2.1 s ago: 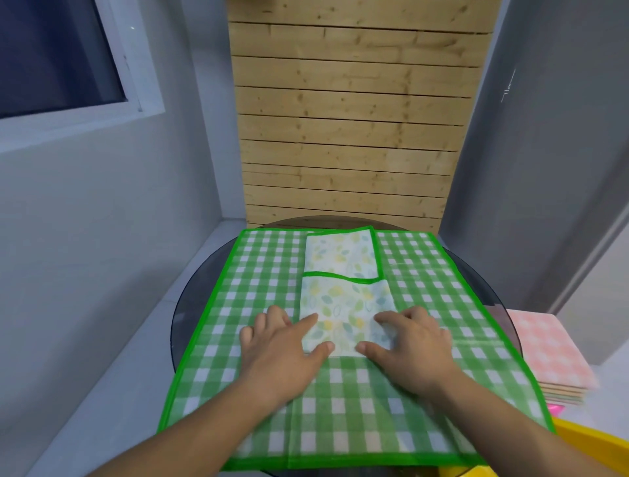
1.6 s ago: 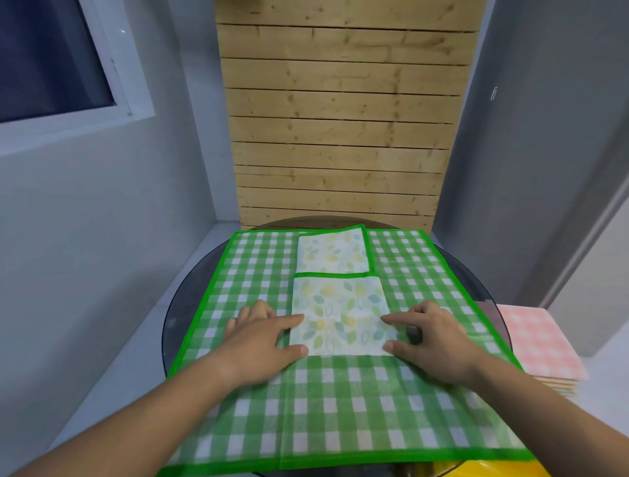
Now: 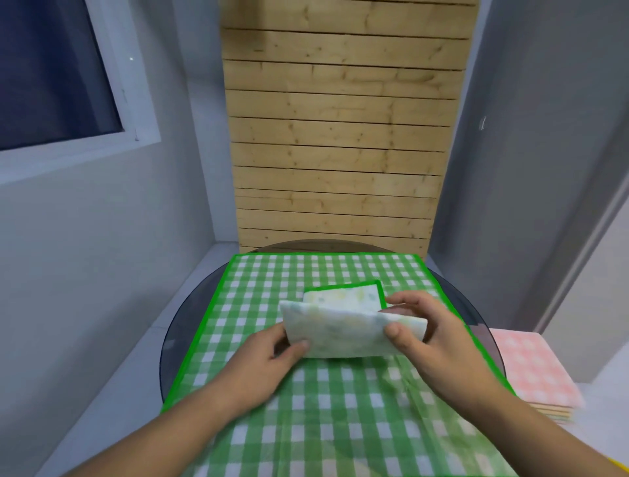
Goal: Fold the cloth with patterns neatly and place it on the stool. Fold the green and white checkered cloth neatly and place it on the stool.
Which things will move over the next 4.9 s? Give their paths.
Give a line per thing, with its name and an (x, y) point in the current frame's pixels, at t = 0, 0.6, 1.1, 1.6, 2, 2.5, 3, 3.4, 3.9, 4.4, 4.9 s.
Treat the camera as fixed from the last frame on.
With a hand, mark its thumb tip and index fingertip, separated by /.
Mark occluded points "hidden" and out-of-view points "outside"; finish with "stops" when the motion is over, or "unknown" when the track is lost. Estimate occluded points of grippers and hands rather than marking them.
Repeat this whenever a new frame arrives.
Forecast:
leaf-patterned cloth: (348, 325) (344, 330) (345, 329) (345, 331) (346, 331) (346, 331) (348, 330) (399, 337) (586, 385) (511, 361) (486, 358)
left hand: (308, 340)/(315, 330) (311, 335)/(301, 309) (344, 346)/(315, 316) (317, 351)/(305, 316) (305, 356)/(304, 318) (313, 330)/(289, 307) (322, 341)/(305, 300) (385, 355)/(363, 302) outside/(563, 349) (558, 361)/(506, 338) (537, 361)/(490, 338)
right hand: (378, 326)/(384, 308) (384, 344)/(381, 316) (359, 353)/(380, 333) (376, 355)/(380, 329) (394, 363)/(378, 339) (398, 324)/(392, 316) (394, 331)/(383, 305) (466, 343)/(451, 306) outside (589, 361)/(578, 341) (544, 358)/(544, 341)

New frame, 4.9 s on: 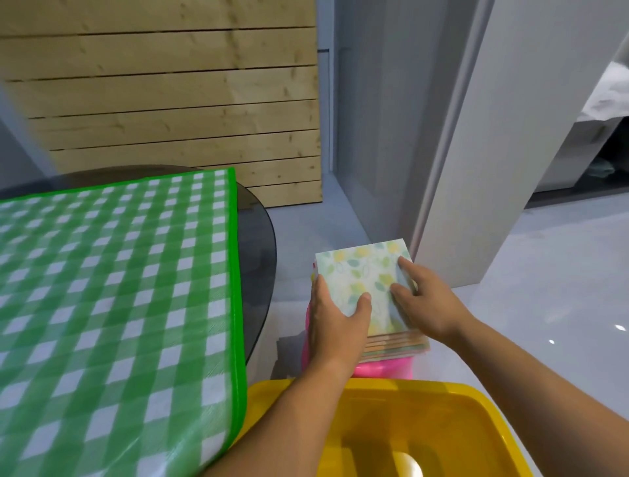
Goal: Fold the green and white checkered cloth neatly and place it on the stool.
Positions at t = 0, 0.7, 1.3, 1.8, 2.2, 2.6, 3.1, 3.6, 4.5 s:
leaf-patterned cloth: (367, 283) (373, 273) (384, 280) stops
green and white checkered cloth: (103, 300) (103, 300) (148, 295) (165, 293) (165, 290) (152, 280) (151, 253) (197, 262) (199, 316)
left hand: (371, 288)/(328, 267) (375, 276)/(338, 253) unknown
right hand: (391, 279)/(399, 255) (437, 260)/(421, 259) outside outside outside outside outside (43, 197)/(59, 209) (40, 291)/(36, 301)

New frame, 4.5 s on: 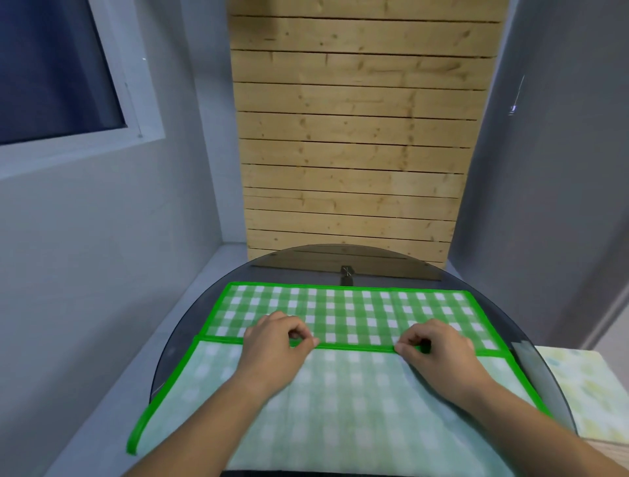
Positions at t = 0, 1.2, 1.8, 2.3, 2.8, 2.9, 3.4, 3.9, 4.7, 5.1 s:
green and white checkered cloth: (354, 369) (348, 365) (358, 364) (354, 365) (353, 365) (354, 365) (353, 368) (351, 366) (364, 347) (362, 346)
left hand: (320, 339)/(310, 346) (354, 435)/(337, 374) (345, 434)/(328, 374) (299, 451)/(280, 370) (272, 468)/(274, 385) (279, 462)/(285, 391) (296, 462)/(294, 397) (314, 451)/(290, 387) (211, 399)/(215, 351) (152, 426)/(167, 348)
right hand: (395, 344)/(401, 352) (390, 346)/(394, 343) (354, 461)/(361, 393) (349, 456)/(361, 390) outside/(355, 399) outside/(351, 402) (340, 473)/(350, 392) (333, 459)/(347, 391) (339, 420)/(354, 366) (339, 420)/(354, 365)

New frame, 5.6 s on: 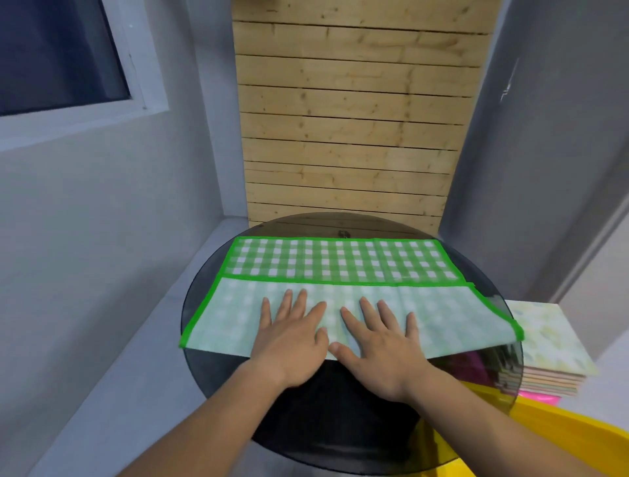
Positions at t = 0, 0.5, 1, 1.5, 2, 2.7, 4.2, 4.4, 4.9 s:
green and white checkered cloth: (344, 290) (335, 292) (336, 294) (336, 293) (332, 293) (339, 290) (318, 297) (311, 310) (338, 314)
left hand: (321, 322)/(322, 293) (325, 321)/(316, 290) (345, 323)/(343, 293) (372, 336)/(356, 297) (361, 329)/(353, 295) (367, 317)/(357, 296) (382, 331)/(381, 296) (377, 348)/(372, 297) (365, 360)/(364, 320)
right hand: (332, 341)/(342, 303) (422, 311)/(427, 308) (450, 301)/(463, 300) (451, 307)/(466, 313) (403, 337)/(425, 302) (421, 274)/(423, 265) (420, 284)/(422, 290) (432, 337)/(429, 337) (437, 361)/(433, 362)

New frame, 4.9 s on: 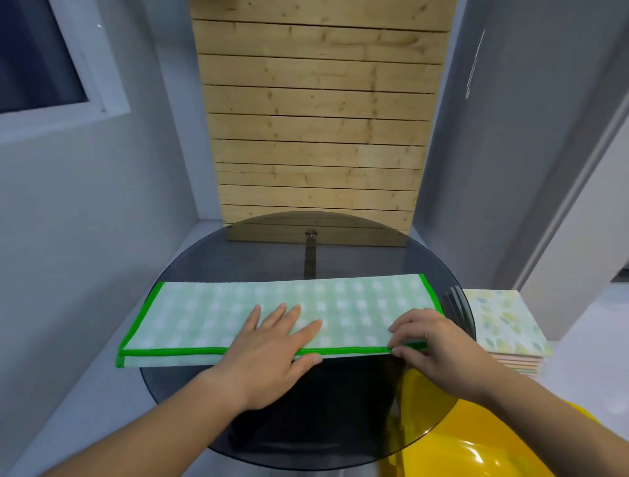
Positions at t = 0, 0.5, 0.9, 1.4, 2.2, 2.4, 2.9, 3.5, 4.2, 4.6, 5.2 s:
green and white checkered cloth: (295, 313) (294, 315) (303, 316) (311, 321) (302, 320) (305, 321) (307, 322) (315, 311) (310, 327) (309, 333) (306, 332)
left hand: (318, 356)/(322, 317) (315, 354)/(311, 313) (317, 354)/(310, 313) (303, 299)/(302, 271) (268, 289)/(263, 262) (295, 303)/(296, 276) (300, 306)/(297, 277) (292, 319)/(288, 306) (315, 439)/(315, 360) outside/(322, 386) outside/(322, 386)
right hand: (391, 352)/(388, 354) (394, 348)/(400, 353) (310, 301)/(313, 271) (312, 302)/(313, 274) (309, 304)/(309, 277) (310, 305)/(312, 276) (381, 291)/(396, 269) (336, 335)/(329, 336) (336, 469)/(342, 415) outside/(351, 435) outside/(352, 456)

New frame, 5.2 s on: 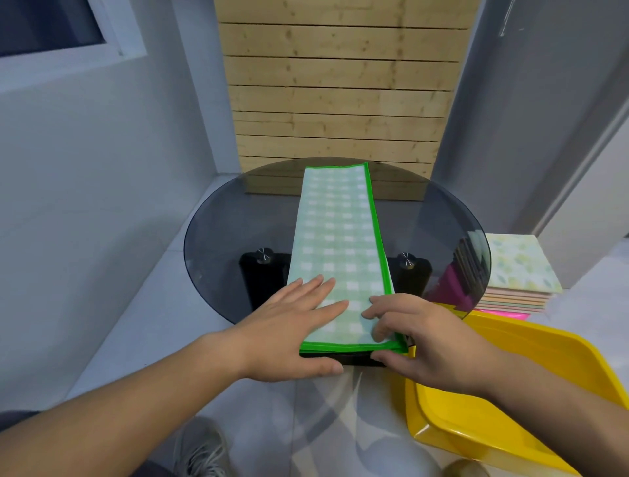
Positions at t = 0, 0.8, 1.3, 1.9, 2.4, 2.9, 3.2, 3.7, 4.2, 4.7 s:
green and white checkered cloth: (339, 248) (345, 215) (345, 228) (347, 224) (347, 229) (349, 225) (341, 230) (339, 223) (353, 217) (352, 219)
left hand: (344, 363)/(351, 295) (305, 253)/(315, 241) (312, 253)/(301, 244) (342, 263)/(320, 241) (309, 268)/(308, 239) (335, 290)/(332, 241) (330, 290)/(328, 250) (326, 305)/(321, 239) (310, 232)/(316, 222) (315, 234)/(304, 206)
right hand: (372, 358)/(378, 344) (392, 184)/(391, 195) (380, 252)/(385, 233) (350, 268)/(369, 249) (386, 272)/(382, 245) (363, 290)/(361, 252) (365, 287)/(364, 274) (376, 256)/(368, 257) (382, 210)/(380, 199) (381, 236)/(393, 224)

